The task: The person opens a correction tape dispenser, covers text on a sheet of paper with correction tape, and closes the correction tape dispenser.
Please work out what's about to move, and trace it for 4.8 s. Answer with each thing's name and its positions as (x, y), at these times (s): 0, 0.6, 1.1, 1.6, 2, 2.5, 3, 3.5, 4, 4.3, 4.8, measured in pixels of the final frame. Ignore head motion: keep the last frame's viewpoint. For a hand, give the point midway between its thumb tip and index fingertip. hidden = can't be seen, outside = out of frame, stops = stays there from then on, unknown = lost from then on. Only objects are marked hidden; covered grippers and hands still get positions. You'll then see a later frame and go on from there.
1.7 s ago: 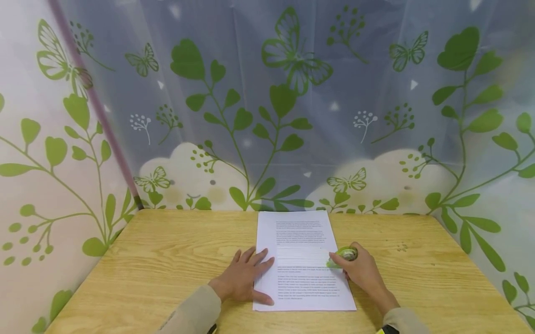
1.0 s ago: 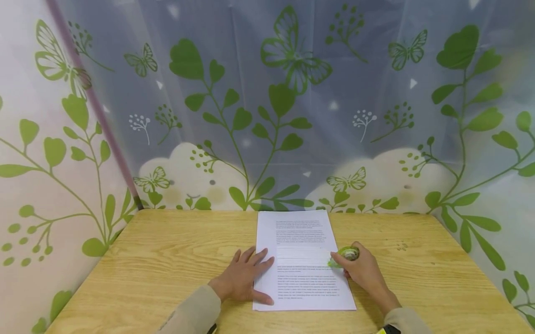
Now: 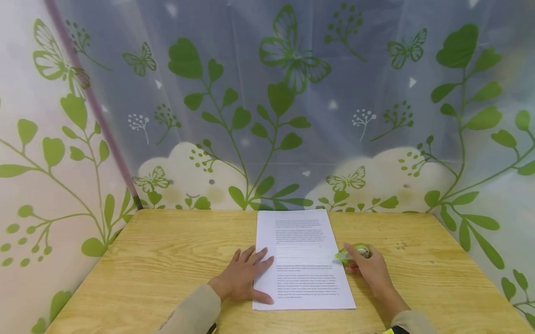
green correction tape dispenser: (354, 252) (337, 251) (300, 255) (294, 255) (293, 255) (291, 255) (294, 255) (298, 255) (303, 255) (306, 256) (309, 256)
right hand: (346, 242) (329, 240) (293, 245) (287, 248) (286, 249) (286, 247) (288, 249) (292, 251) (297, 251) stops

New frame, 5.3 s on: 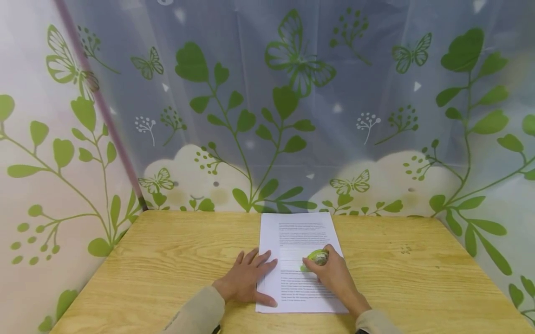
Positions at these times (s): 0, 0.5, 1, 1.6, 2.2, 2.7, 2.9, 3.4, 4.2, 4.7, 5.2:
green correction tape dispenser: (316, 259) (321, 260) (325, 260) (331, 260) (336, 260) (340, 259) (341, 260) (347, 259) (354, 260) (366, 257) (318, 259)
right hand: (309, 254) (313, 254) (318, 254) (323, 252) (327, 253) (330, 253) (332, 254) (337, 255) (343, 254) (358, 246) (311, 247)

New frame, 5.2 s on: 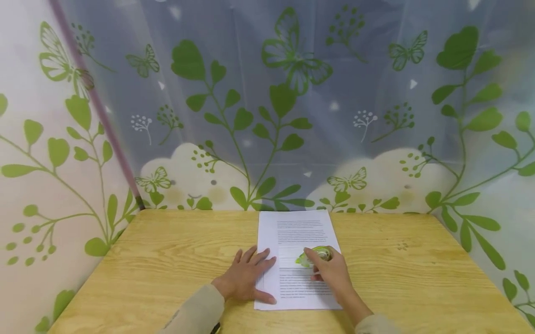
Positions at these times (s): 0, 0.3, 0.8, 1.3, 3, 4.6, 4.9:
green correction tape dispenser: (316, 256) (297, 258) (296, 258) (295, 258) (301, 258) (310, 258) (312, 258)
right hand: (309, 245) (290, 249) (289, 251) (287, 252) (294, 253) (303, 253) (305, 253)

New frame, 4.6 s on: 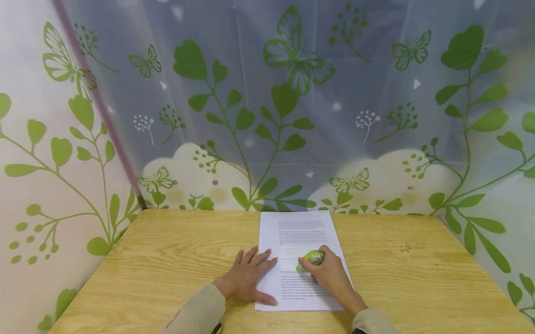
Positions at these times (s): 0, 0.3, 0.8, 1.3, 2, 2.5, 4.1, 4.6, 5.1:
green correction tape dispenser: (312, 259) (313, 259) (318, 260) (319, 259) (325, 259) (328, 259) (345, 259) (352, 259) (355, 260)
right hand: (304, 254) (306, 254) (310, 254) (312, 254) (316, 254) (319, 254) (335, 254) (340, 254) (344, 254)

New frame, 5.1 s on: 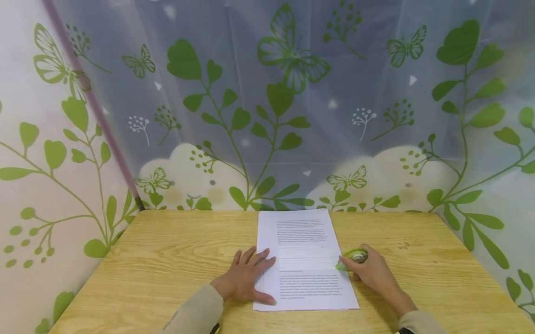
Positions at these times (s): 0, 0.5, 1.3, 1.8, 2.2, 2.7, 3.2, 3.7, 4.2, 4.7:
green correction tape dispenser: (354, 258) (356, 258) (359, 256) (302, 259) (296, 259) (295, 261) (293, 261) (296, 260) (298, 260) (303, 260)
right hand: (342, 252) (344, 253) (349, 245) (296, 251) (289, 253) (288, 254) (287, 254) (289, 255) (291, 255) (296, 255)

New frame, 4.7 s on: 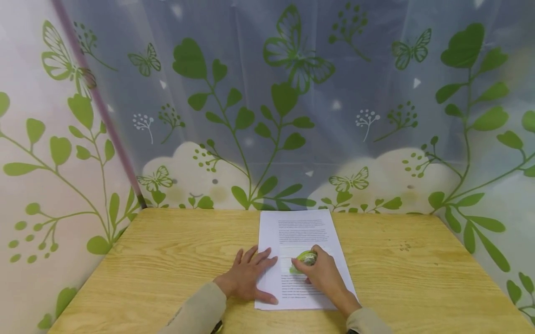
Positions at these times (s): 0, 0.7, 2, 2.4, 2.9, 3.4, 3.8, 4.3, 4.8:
green correction tape dispenser: (305, 260) (311, 261) (321, 261) (322, 261) (324, 261) (325, 262) (329, 258) (330, 252) (327, 243)
right hand: (298, 255) (305, 255) (314, 256) (315, 256) (316, 256) (317, 255) (323, 247) (327, 240) (324, 233)

